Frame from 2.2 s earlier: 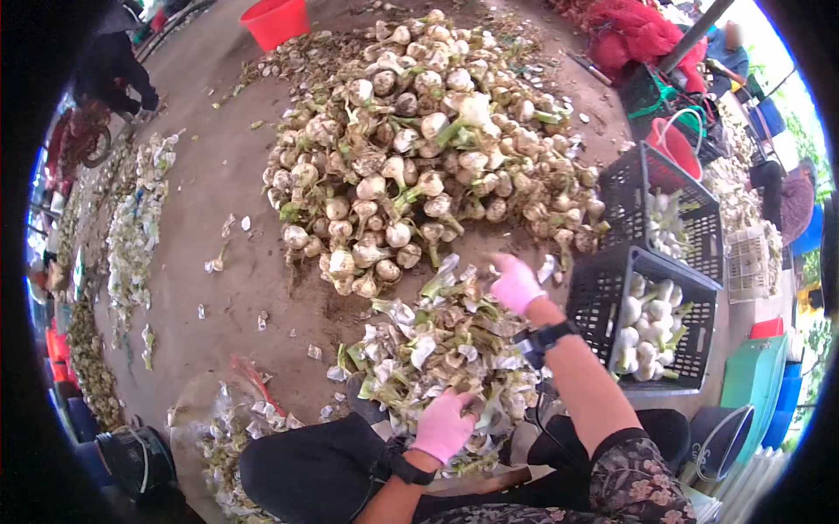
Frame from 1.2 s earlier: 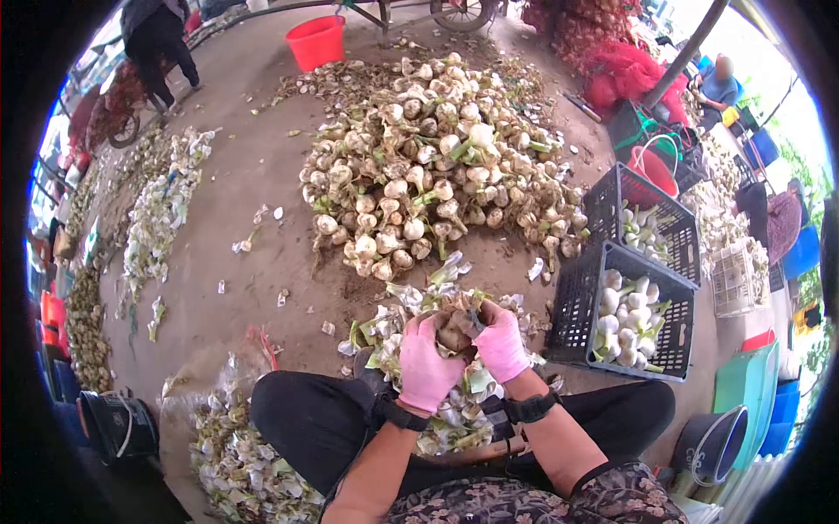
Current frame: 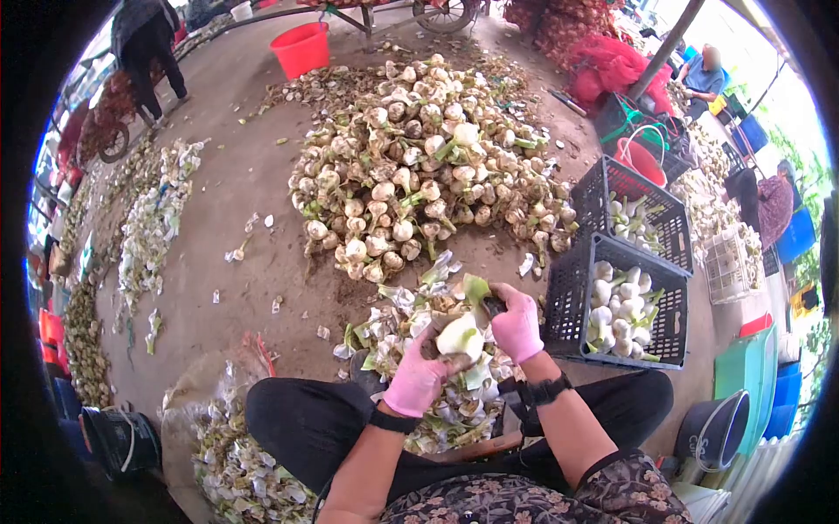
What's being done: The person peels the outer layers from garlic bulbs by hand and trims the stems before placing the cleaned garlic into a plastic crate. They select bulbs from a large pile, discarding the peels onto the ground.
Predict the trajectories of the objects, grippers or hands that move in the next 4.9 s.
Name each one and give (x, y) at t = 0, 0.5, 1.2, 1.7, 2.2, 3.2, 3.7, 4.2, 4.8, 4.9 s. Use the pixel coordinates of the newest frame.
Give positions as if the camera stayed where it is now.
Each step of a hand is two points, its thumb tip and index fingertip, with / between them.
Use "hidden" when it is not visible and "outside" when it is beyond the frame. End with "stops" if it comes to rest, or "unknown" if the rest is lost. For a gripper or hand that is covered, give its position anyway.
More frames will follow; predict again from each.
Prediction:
garlic bulb with green stem: (458, 339) (460, 333) (471, 354) (467, 337) hidden hidden hidden hidden hidden hidden
garlic bulb with green stem: hidden hidden hidden hidden hidden (430, 311) (449, 328) stops
small dark knife: (493, 308) (497, 331) (483, 313) hidden hidden hidden (472, 313) (483, 319) (493, 321) (495, 324)
left hand: (468, 360)/(458, 317) (465, 354)/(454, 317) (448, 347)/(463, 330) (475, 349)/(461, 323) (460, 349)/(438, 323) (429, 328)/(430, 309) (466, 348)/(440, 313) (466, 347)/(440, 311) (423, 312)/(456, 310) (414, 307)/(459, 312)
right hand: (492, 308)/(484, 289) (487, 337)/(474, 312) (485, 309)/(478, 297) (484, 358)/(469, 318) (550, 278)/(548, 266) (448, 312)/(437, 287) (458, 308)/(459, 288) (463, 318)/(458, 299) (494, 321)/(478, 303) (490, 323)/(477, 305)

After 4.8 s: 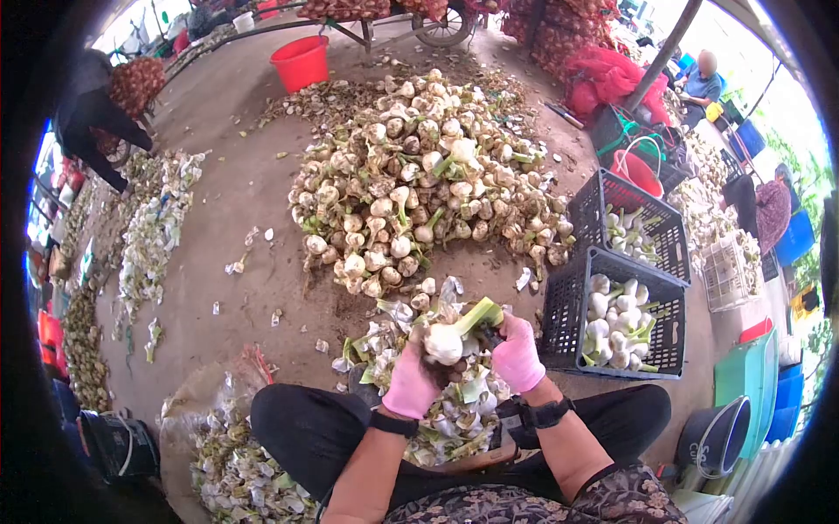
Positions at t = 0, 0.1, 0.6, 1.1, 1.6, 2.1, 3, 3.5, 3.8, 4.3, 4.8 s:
garlic bulb with green stem: (443, 343) (440, 344) (451, 355) (460, 350) (462, 349) (456, 347) (461, 355) (527, 328) hidden hidden hidden
garlic bulb with thin stem: (427, 286) (427, 286) (427, 286) (427, 286) (427, 286) (427, 286) (427, 286) (427, 286) (427, 286) (427, 285) (436, 330)
small dark knife: (488, 337) (490, 339) (487, 329) (501, 353) (510, 345) (490, 357) hidden hidden hidden hidden hidden
left hand: (419, 328)/(452, 325) (410, 323)/(455, 327) (467, 372)/(455, 338) (472, 372)/(457, 331) (469, 369)/(456, 331) (448, 357)/(452, 330) (467, 354)/(455, 341) (458, 365)/(460, 351) (458, 369)/(449, 343) (444, 360)/(427, 338) (433, 351)/(424, 319)
right hand: (489, 336)/(474, 319) (485, 339)/(472, 321) (489, 329)/(483, 315) (496, 352)/(484, 327) (502, 345)/(490, 327) (488, 355)/(484, 341) (476, 380)/(470, 331) (528, 336)/(529, 313) (571, 308)/(577, 285) (429, 293)/(426, 282) (445, 332)/(444, 318)

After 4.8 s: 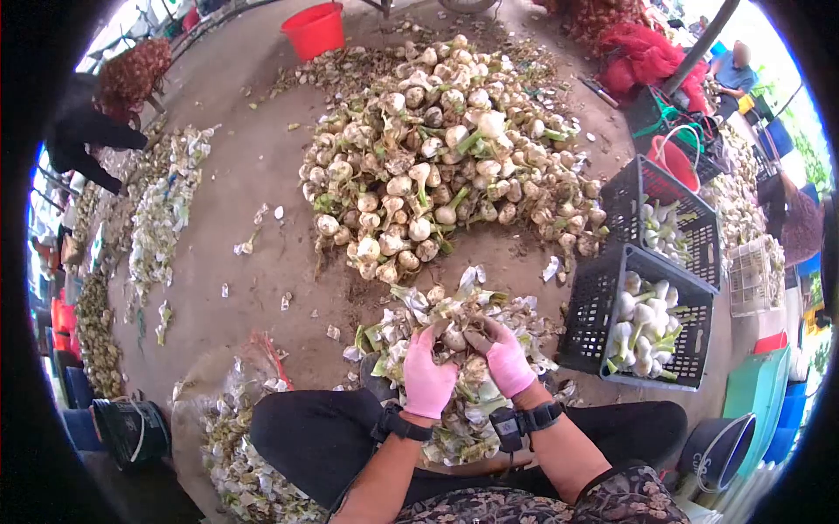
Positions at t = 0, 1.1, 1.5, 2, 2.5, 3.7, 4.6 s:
garlic bulb with thin stem: (455, 335) (445, 370) (447, 371) (455, 366) (462, 377) (472, 380) (473, 378)
small dark knife: hidden (492, 361) (489, 362) (485, 336) (510, 357) (518, 373) hidden
left hand: (450, 360)/(442, 324) (423, 360)/(449, 351) (460, 377)/(452, 348) (458, 373)/(455, 347) (462, 380)/(456, 347) (465, 376)/(473, 355) (478, 398)/(482, 370)
right hand: (465, 340)/(464, 322) (488, 367)/(474, 344) (494, 364)/(483, 346) (487, 343)/(478, 325) (510, 353)/(501, 319) (509, 367)/(500, 348) (509, 353)/(498, 342)

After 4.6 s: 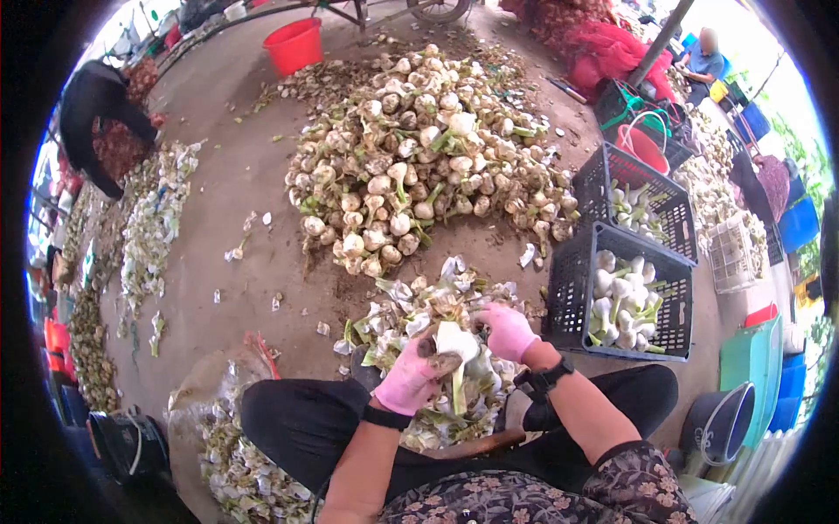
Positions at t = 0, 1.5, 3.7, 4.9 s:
garlic bulb with green stem: (419, 284) (419, 284) (419, 284) (441, 329)
left hand: (460, 356)/(462, 332) (467, 377)/(441, 346) (448, 338)/(440, 319) (452, 355)/(434, 313)
right hand: (490, 328)/(479, 318) (472, 365)/(463, 357) (535, 204)/(523, 189) (456, 319)/(451, 310)

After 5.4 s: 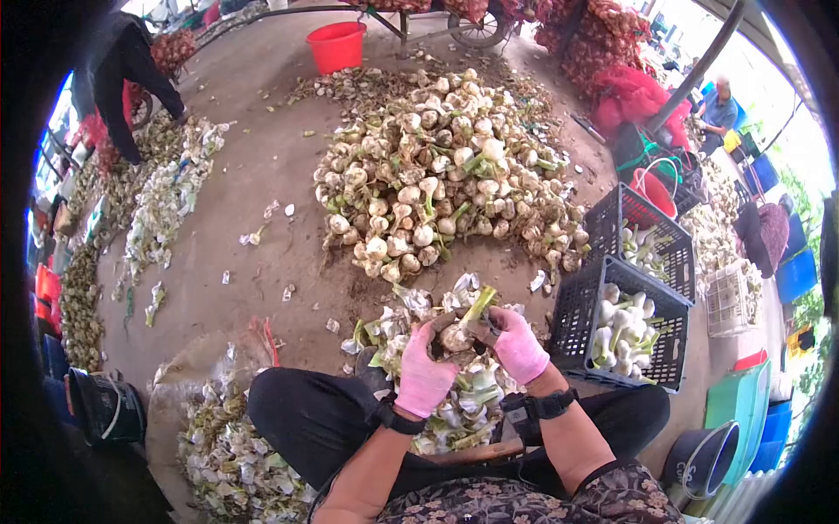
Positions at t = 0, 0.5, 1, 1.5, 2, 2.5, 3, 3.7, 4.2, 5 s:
garlic bulb with green stem: (455, 338) (458, 340) (453, 344) (475, 341) (462, 339) (457, 337) (456, 340) (458, 342) (452, 339) (440, 339)
small dark knife: (486, 329) (500, 337) (498, 335) (510, 333) (493, 344) (497, 342) (502, 342) (492, 336) (492, 339) (469, 350)
left hand: (462, 354)/(452, 319) (441, 329)/(464, 326) (457, 340)/(453, 324) (475, 352)/(464, 318) (472, 353)/(460, 318) (469, 343)/(458, 319) (450, 342)/(456, 323) (454, 342)/(459, 320) (472, 349)/(458, 325) (454, 334)/(453, 307)
right hand: (469, 329)/(465, 320) (484, 337)/(482, 328) (484, 336)/(480, 330) (502, 331)/(496, 298) (499, 345)/(487, 329) (493, 341)/(487, 335) (502, 340)/(491, 323) (491, 333)/(489, 328) (502, 336)/(477, 306) (477, 363)/(463, 349)

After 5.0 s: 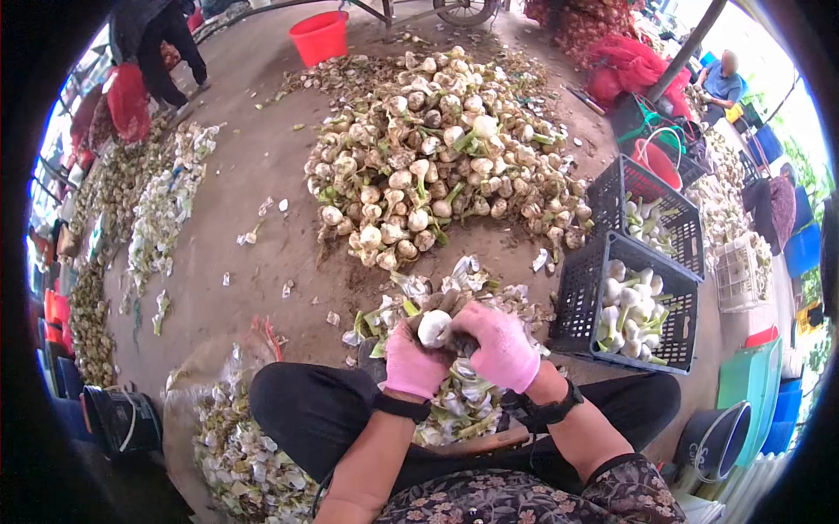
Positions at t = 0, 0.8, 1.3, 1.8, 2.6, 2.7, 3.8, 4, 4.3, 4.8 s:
garlic bulb with green stem: (435, 329) (456, 321) hidden hidden hidden hidden hidden hidden hidden hidden
large garlic bulb with thick stem: (406, 249) (406, 249) (406, 249) (406, 249) (451, 311) (465, 319) (456, 320) (463, 324) (474, 338) (465, 338)
small dark knife: (460, 342) hidden hidden hidden (500, 301) (493, 301) (507, 314) (506, 299) (506, 305) (505, 317)
left hand: (444, 325)/(443, 297) (430, 314)/(447, 300) (456, 331)/(450, 311) (448, 324)/(437, 314) (465, 310)/(441, 285) (481, 333)/(452, 294) (454, 322)/(451, 302) (466, 339)/(453, 308) (486, 358)/(474, 310) (467, 334)/(469, 305)
right hand: (469, 355)/(454, 341) (470, 349)/(478, 300) (578, 218)/(573, 202) (417, 228)/(427, 212) (488, 293)/(488, 270) (477, 296)/(481, 273) (492, 311)/(488, 295) (492, 293)/(489, 281) (501, 282)/(497, 258) (492, 315)/(491, 301)

